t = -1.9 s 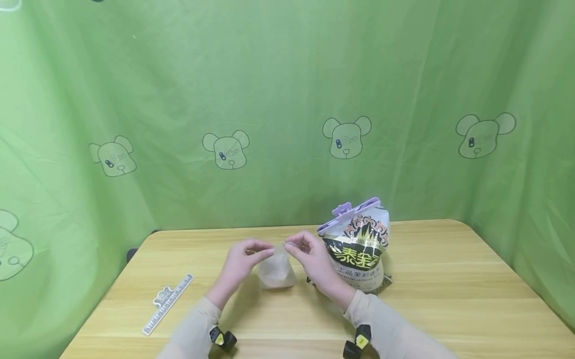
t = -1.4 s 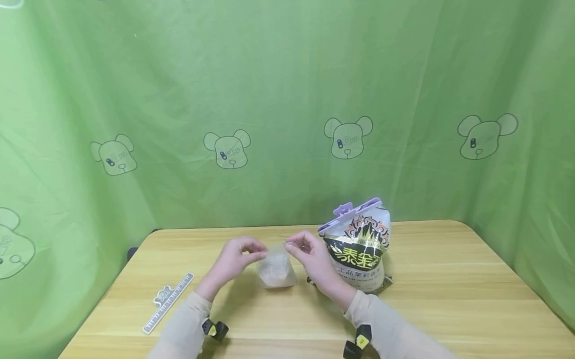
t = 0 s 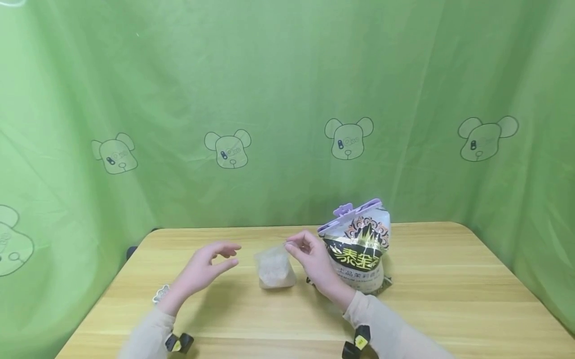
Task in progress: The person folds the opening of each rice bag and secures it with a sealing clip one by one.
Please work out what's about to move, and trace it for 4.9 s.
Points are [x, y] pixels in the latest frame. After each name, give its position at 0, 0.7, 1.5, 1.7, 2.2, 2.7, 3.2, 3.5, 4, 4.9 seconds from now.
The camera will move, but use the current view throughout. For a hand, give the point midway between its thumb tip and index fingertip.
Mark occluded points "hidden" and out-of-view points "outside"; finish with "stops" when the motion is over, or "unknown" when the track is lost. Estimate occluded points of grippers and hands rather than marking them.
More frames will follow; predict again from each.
gray sealing clip: [162, 295] [162, 295] [162, 295] [162, 295] [169, 301] [168, 300] [168, 301] [169, 299] [174, 294] [189, 270]
left hand: [255, 252] [212, 262] [189, 280] [185, 286] [183, 293] [182, 294] [185, 288] [189, 285] [193, 285] [209, 267]

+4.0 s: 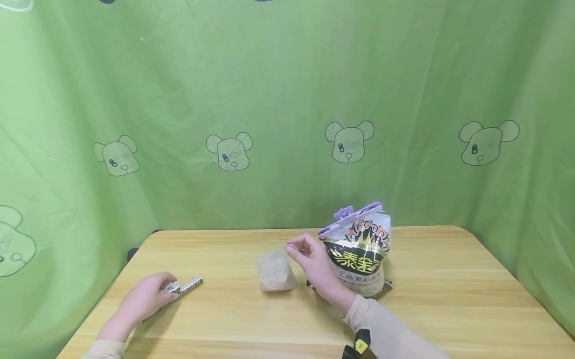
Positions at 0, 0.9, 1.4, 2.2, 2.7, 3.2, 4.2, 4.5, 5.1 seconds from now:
gray sealing clip: [174, 295] [190, 271] [203, 260] [218, 250] [226, 252] [233, 258] [247, 261] [250, 261] [253, 260]
left hand: [193, 286] [209, 269] [220, 258] [232, 249] [237, 252] [241, 258] [257, 262] [259, 262] [264, 261]

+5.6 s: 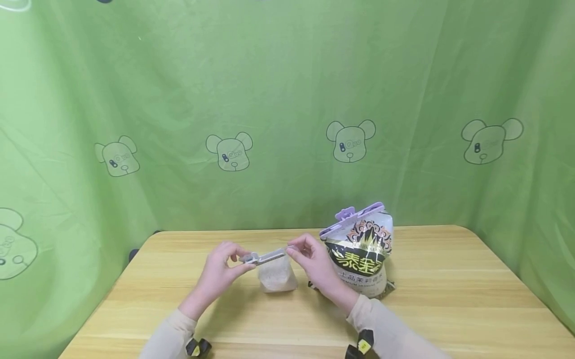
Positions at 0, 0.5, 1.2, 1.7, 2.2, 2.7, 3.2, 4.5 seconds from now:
gray sealing clip: [255, 260] [255, 260] [257, 262] [261, 261] [264, 259] [265, 259] stops
right hand: [302, 247] [303, 248] [309, 248] [308, 250] [307, 249] [309, 246] [322, 250] [305, 290]

